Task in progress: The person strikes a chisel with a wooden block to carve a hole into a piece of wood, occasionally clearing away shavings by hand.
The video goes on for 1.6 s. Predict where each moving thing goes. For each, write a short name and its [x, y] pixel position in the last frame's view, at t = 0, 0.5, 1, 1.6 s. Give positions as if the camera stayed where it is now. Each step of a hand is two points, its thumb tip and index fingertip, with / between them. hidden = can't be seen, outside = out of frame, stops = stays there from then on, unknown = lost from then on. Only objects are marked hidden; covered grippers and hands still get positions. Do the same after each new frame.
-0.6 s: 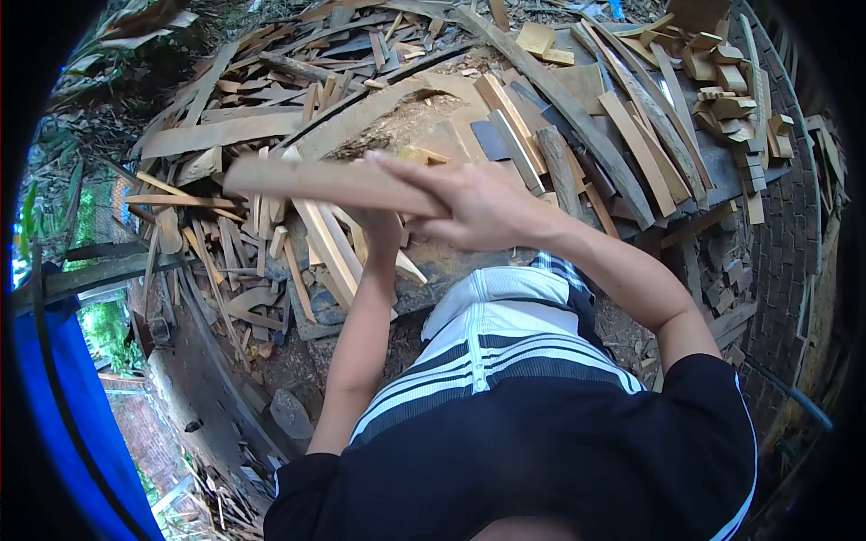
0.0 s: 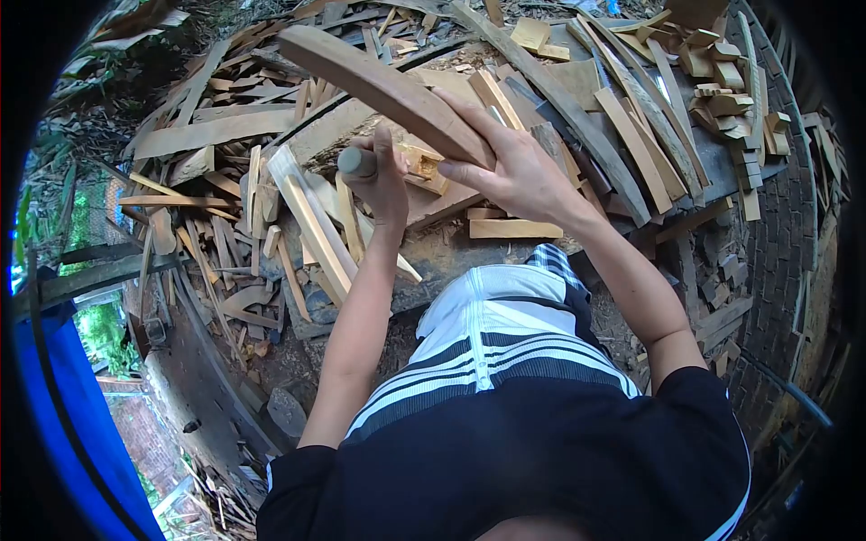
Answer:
long wooden striking block: [388, 95] [292, 282] [330, 166] [408, 118]
chisel with round wooden handle: [363, 166] [361, 186] [358, 179] [355, 172]
left hand: [380, 129]/[381, 149] [380, 146]/[385, 170] [415, 161]/[402, 160] [365, 133]/[373, 153]
right hand: [445, 171]/[443, 95] [412, 260]/[339, 215] [432, 220]/[384, 139] [464, 190]/[461, 114]

